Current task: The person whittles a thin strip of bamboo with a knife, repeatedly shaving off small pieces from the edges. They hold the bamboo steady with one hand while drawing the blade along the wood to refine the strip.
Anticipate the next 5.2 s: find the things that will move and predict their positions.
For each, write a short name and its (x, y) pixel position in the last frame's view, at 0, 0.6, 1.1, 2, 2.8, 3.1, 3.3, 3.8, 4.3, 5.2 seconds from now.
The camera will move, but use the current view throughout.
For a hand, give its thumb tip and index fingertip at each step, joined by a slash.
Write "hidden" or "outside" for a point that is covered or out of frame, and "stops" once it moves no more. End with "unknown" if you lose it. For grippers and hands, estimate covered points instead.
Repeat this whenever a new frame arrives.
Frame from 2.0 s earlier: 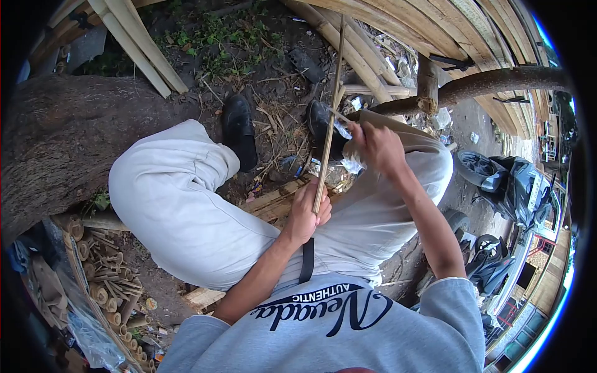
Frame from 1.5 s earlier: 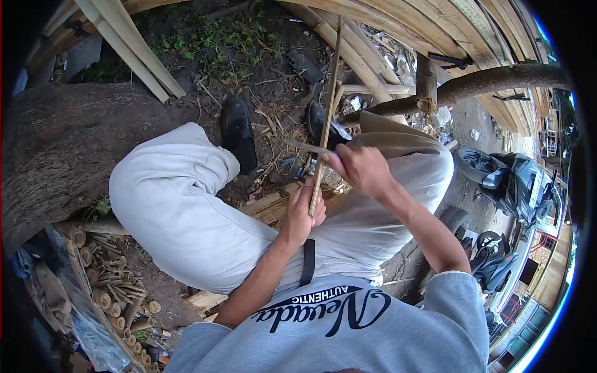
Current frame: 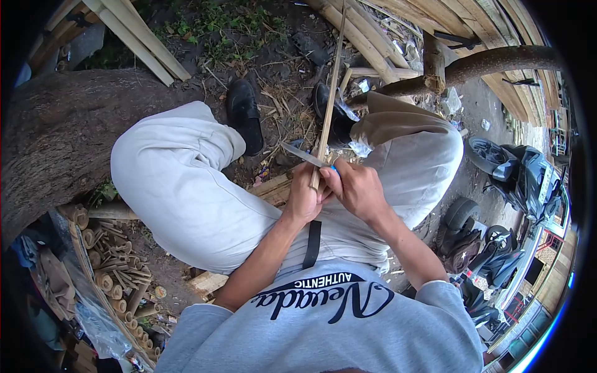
long thin bamboo strip: (330, 109) (332, 108) (333, 109) (330, 102) (339, 100) (333, 100) (334, 98) (333, 99) (338, 98) (324, 96)
knife with blue handle: (322, 165) (318, 170) (320, 176) (320, 163) (347, 133) (326, 174) (340, 134) (322, 177) (342, 140) (320, 150)
left hand: (321, 162)/(321, 177) (312, 156)/(323, 175) (312, 149)/(326, 166) (310, 155)/(320, 174) (318, 154)/(327, 166) (309, 150)/(321, 164) (310, 150)/(321, 173) (311, 153)/(323, 170) (318, 152)/(325, 169) (304, 153)/(316, 171)
right hand: (323, 172)/(341, 174) (320, 177)/(342, 178) (320, 184)/(342, 185) (324, 170)/(344, 171) (346, 141)/(363, 150) (325, 179)/(345, 181) (342, 141)/(355, 152) (323, 184)/(338, 189) (343, 146)/(355, 159) (324, 158)/(338, 166)

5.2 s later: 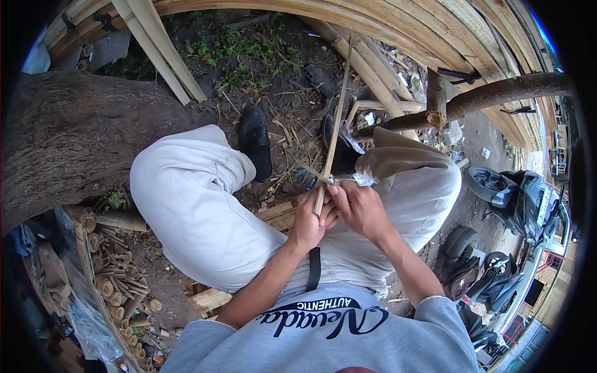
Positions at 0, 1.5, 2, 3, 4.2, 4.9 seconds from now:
long thin bamboo strip: (336, 132) (333, 137) (333, 135) (343, 132) (338, 142) (337, 145)
knife with blue handle: (329, 182) (326, 188) (331, 164) (348, 120) (341, 158) (350, 131)
left hand: (315, 184)/(325, 201) (317, 191)/(324, 205) (318, 190)/(325, 205) (312, 172)/(336, 184) (333, 186)/(347, 176) (335, 190)/(347, 180)
right hand: (333, 189)/(345, 197) (324, 194)/(344, 199) (331, 168)/(351, 178) (337, 128)/(347, 146) (340, 162)/(357, 170) (347, 134)/(362, 145)

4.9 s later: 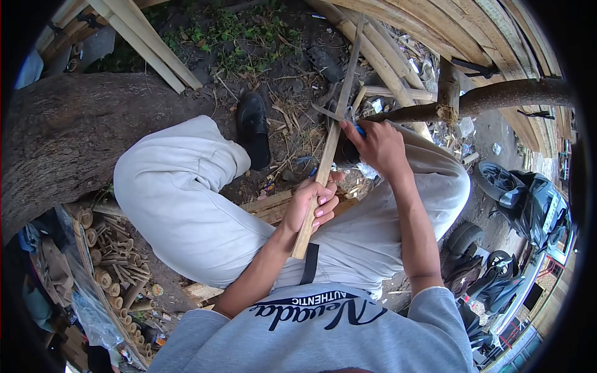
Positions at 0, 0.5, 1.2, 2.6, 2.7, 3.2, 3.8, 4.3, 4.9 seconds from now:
long thin bamboo strip: (332, 140) (334, 136) (336, 132) (332, 139) (331, 140) (333, 148) (334, 149) (331, 150) (331, 153)
knife with blue handle: (348, 123) (337, 147) (336, 151) (330, 155) (320, 177) (349, 139) (329, 183) (348, 151) (335, 185)
left hand: (326, 191)/(342, 179) (326, 190)/(342, 177) (329, 188)/(344, 176) (326, 200)/(340, 185) (325, 202)/(340, 187) (330, 205)/(338, 193) (327, 209)/(334, 195) (326, 209)/(337, 190) (322, 205)/(326, 203)
right hand: (344, 127)/(362, 140) (333, 147)/(345, 150) (333, 153)/(351, 151) (324, 161)/(350, 166) (317, 183)/(345, 181) (340, 146)/(363, 157) (326, 180)/(347, 185) (343, 156)/(359, 171) (333, 191)/(355, 198)

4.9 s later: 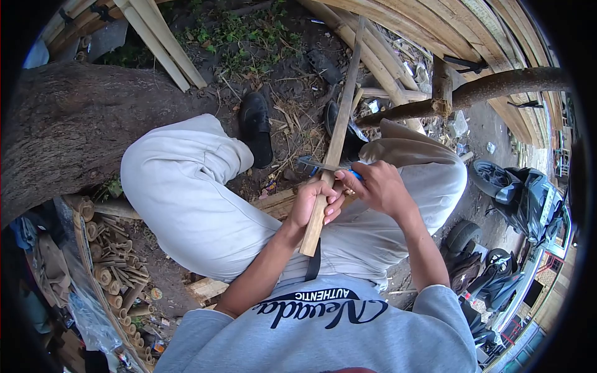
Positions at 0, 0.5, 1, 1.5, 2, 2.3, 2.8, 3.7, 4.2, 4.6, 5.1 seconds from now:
knife with blue handle: (342, 171) (376, 135) (355, 149) (355, 151) (343, 155) (351, 131) (339, 150) (348, 147) (345, 149) (337, 170) (347, 159)
left hand: (331, 189)/(334, 188) (326, 178)/(345, 170) (314, 159)/(337, 162) (340, 178)/(340, 170) (341, 183)/(336, 174) (344, 190)/(337, 176) (337, 188)/(334, 174) (338, 185)/(339, 174) (342, 190)/(336, 178) (342, 190)/(336, 174) (346, 189)/(341, 175)
right hand: (341, 175)/(362, 183) (372, 132)/(381, 151) (357, 145)/(365, 161) (356, 153)/(371, 168) (339, 158)/(355, 169) (351, 134)/(361, 147) (336, 151)/(345, 162) (346, 149)/(361, 159) (341, 153)/(359, 163) (337, 167)/(354, 176) (343, 160)/(355, 171)

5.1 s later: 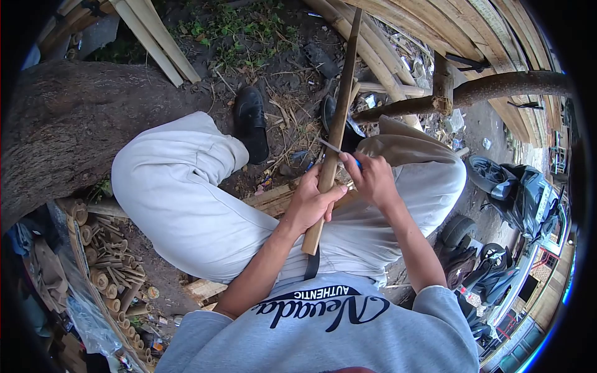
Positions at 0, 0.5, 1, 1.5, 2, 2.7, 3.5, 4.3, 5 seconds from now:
long thin bamboo strip: (336, 136) (335, 135) (335, 133) (338, 132) (340, 132) (337, 131) (338, 130) (343, 128) (330, 125)
knife with blue handle: (347, 157) (344, 166) (334, 172) (363, 128) (355, 146) (345, 138) (342, 146) (365, 126) (351, 134)
left hand: (347, 188)/(341, 173) (346, 191)/(340, 173) (342, 195)/(339, 169) (334, 184)/(346, 166) (335, 177)/(343, 178) (340, 184)/(334, 194) (338, 186)/(337, 193) (338, 174)/(344, 190) (322, 167)/(338, 182)
right hand: (343, 158)/(355, 169) (340, 169)/(351, 177) (336, 172)/(352, 177) (361, 129)/(368, 147) (353, 146)/(366, 162) (340, 142)/(360, 154) (338, 149)/(359, 156) (364, 127)/(374, 144) (349, 138)/(363, 150)

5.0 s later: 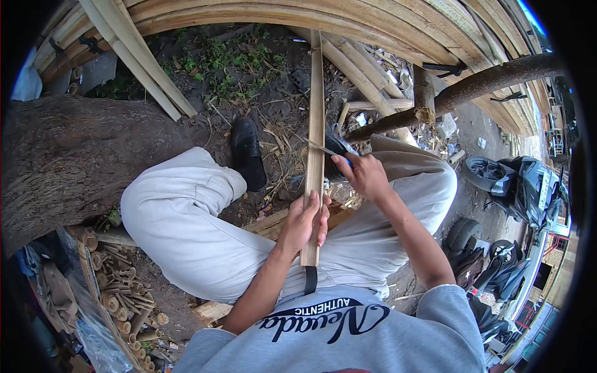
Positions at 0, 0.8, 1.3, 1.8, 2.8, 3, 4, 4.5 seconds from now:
knife with blue handle: (338, 156) (325, 183) (328, 163) (329, 176) (328, 190) (328, 190) (324, 182) (332, 150)
left hand: (312, 190)/(328, 202) (311, 195)/(327, 206) (312, 195)/(324, 207) (310, 198)/(323, 211) (312, 196)/(324, 209) (311, 197)/(326, 208) (298, 198)/(310, 206) (301, 198)/(315, 208)
right hand: (336, 160)/(351, 169) (322, 183)/(339, 186) (323, 167)/(343, 169) (324, 175)/(343, 179) (326, 192)/(342, 196) (325, 196)/(339, 199) (317, 184)/(332, 190) (329, 154)/(345, 163)

